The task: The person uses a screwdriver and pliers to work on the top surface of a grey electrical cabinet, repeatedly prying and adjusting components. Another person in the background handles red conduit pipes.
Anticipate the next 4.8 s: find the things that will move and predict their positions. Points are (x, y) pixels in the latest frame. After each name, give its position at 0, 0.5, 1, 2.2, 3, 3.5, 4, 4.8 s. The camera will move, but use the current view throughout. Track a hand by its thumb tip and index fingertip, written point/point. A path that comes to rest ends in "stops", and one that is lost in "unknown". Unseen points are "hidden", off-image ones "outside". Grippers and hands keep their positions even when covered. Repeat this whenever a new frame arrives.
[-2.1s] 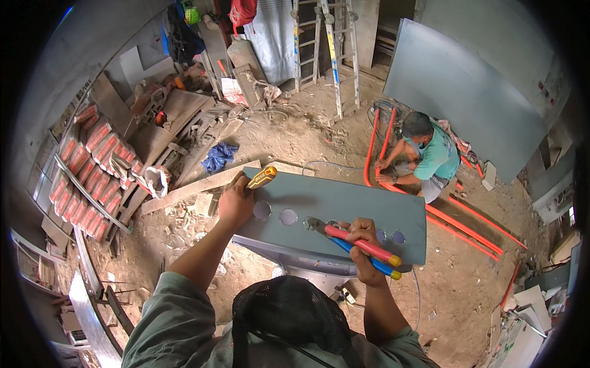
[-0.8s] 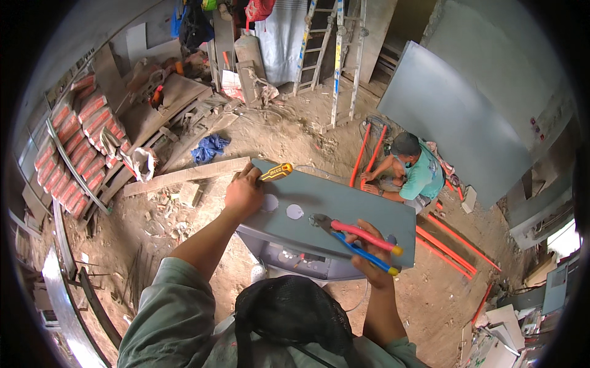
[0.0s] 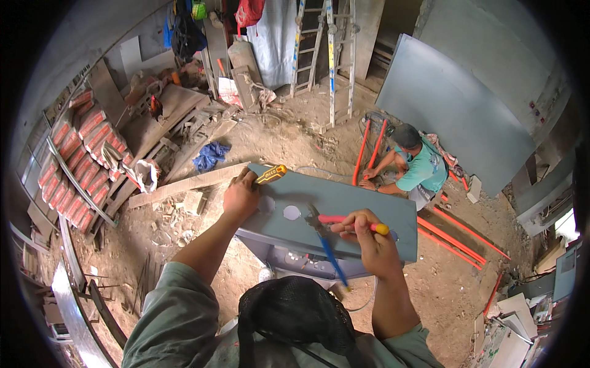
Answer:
red and blue handled pliers: (332, 232) (337, 230) (344, 247) (346, 248) (349, 240) (352, 247) (346, 244) (347, 233)
yellow and black screwdriver: (267, 177) (269, 175) (269, 174) (362, 251) (360, 264) (359, 272) (358, 258) (351, 247)
left hand: (257, 187)/(256, 180) (258, 185)/(255, 179) (257, 185)/(256, 177) (343, 246)/(355, 229) (343, 250)/(353, 229) (341, 256)/(354, 235) (336, 245)/(345, 229) (334, 235)/(335, 216)
right hand: (363, 216)/(346, 223) (369, 202)/(352, 217) (372, 246)/(355, 244) (399, 253)/(357, 273) (363, 245)/(368, 271) (365, 256)/(365, 275) (365, 248)/(358, 241) (350, 277)/(354, 271)

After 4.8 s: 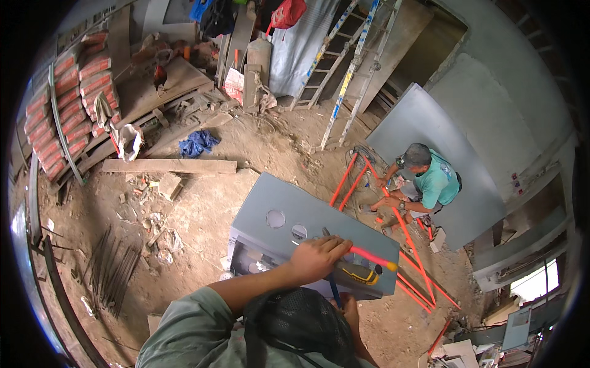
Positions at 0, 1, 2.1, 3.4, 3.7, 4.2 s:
red and blue handled pliers: (347, 259) (352, 273) (361, 259) (355, 208) (360, 242) (358, 258)
yellow and black screwdriver: (356, 272) (369, 294) (368, 260) (268, 165) (269, 163) (272, 163)
left hand: (341, 259)/(347, 243) (355, 278)/(364, 266) (349, 261)/(357, 236) (261, 176)/(258, 170) stops
right hand: (338, 299)/(339, 294) (356, 302)/(355, 306) (384, 272)/(391, 242) (376, 190)/(355, 197) (384, 237)/(371, 226) (357, 264)/(357, 243)

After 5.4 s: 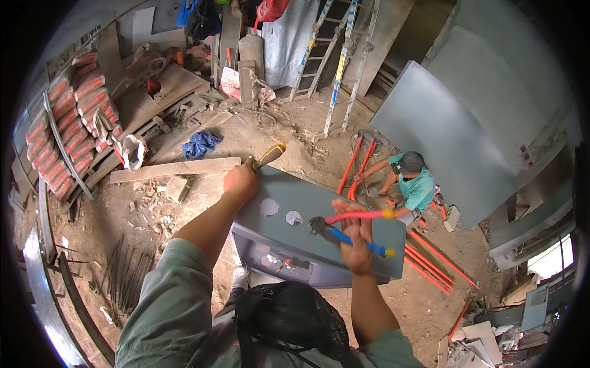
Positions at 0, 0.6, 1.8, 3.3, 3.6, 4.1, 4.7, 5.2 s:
red and blue handled pliers: (350, 229) (331, 188) (336, 203) (314, 180) (339, 256) (334, 253) (332, 254) (327, 247)
right hand: (358, 224)/(350, 205) (333, 162)/(323, 177) (336, 188)/(331, 178) (302, 148)/(305, 159) (338, 237)/(337, 240) (330, 234)/(330, 239) (325, 233)/(329, 234) (320, 231)/(326, 234)

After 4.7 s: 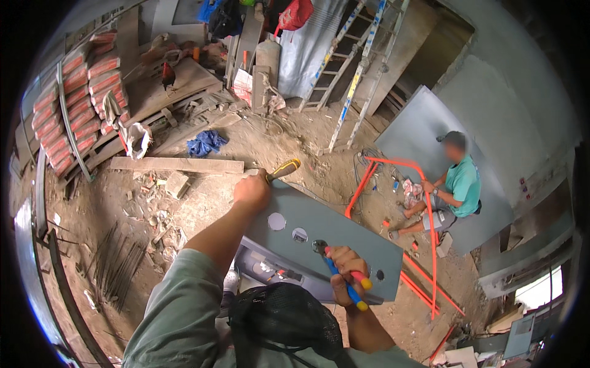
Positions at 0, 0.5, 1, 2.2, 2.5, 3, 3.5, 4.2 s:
red and blue handled pliers: (340, 270) (336, 264) (345, 235) (345, 247) (346, 259) (344, 270) (332, 210) (333, 271)
right hand: (336, 251)/(339, 252) (332, 248)/(336, 251) (340, 214)/(344, 218) (344, 237)/(343, 237) (349, 240)/(344, 243) (349, 257)/(350, 260) (329, 195)/(331, 207) (323, 249)/(329, 252)

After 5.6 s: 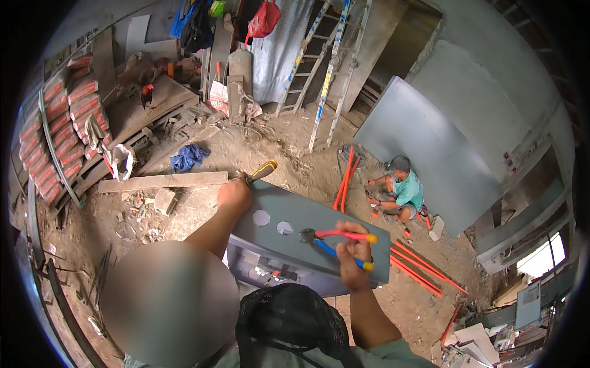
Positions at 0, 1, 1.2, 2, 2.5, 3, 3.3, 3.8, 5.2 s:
red and blue handled pliers: (337, 243) (304, 266) (308, 199) (325, 204) (331, 204) (330, 226) (340, 252) (334, 240) (317, 195)
right hand: (341, 245)/(350, 224) (282, 256)/(296, 256) (295, 175)/(301, 180) (333, 175)/(334, 181) (346, 179)/(342, 167) (323, 212)/(329, 209) (339, 246)/(347, 244) (342, 222)/(344, 221) (315, 159)/(316, 164)

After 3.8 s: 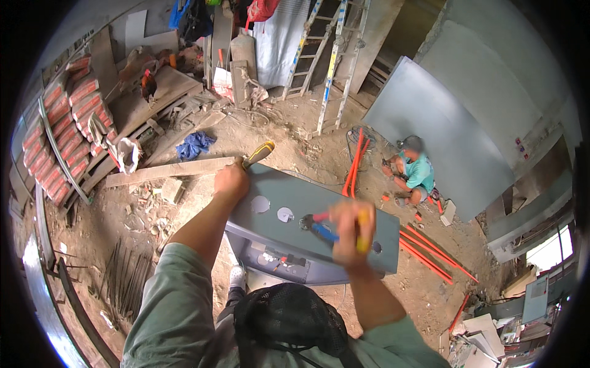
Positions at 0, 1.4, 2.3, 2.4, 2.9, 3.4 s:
red and blue handled pliers: (334, 227) (317, 178) (322, 233) (328, 224) (322, 238) (312, 194)
right hand: (342, 207)/(345, 207) (314, 138)/(316, 144) (319, 207)/(323, 206) (332, 200)/(332, 203) (328, 211)/(330, 214) (308, 175)/(311, 178)

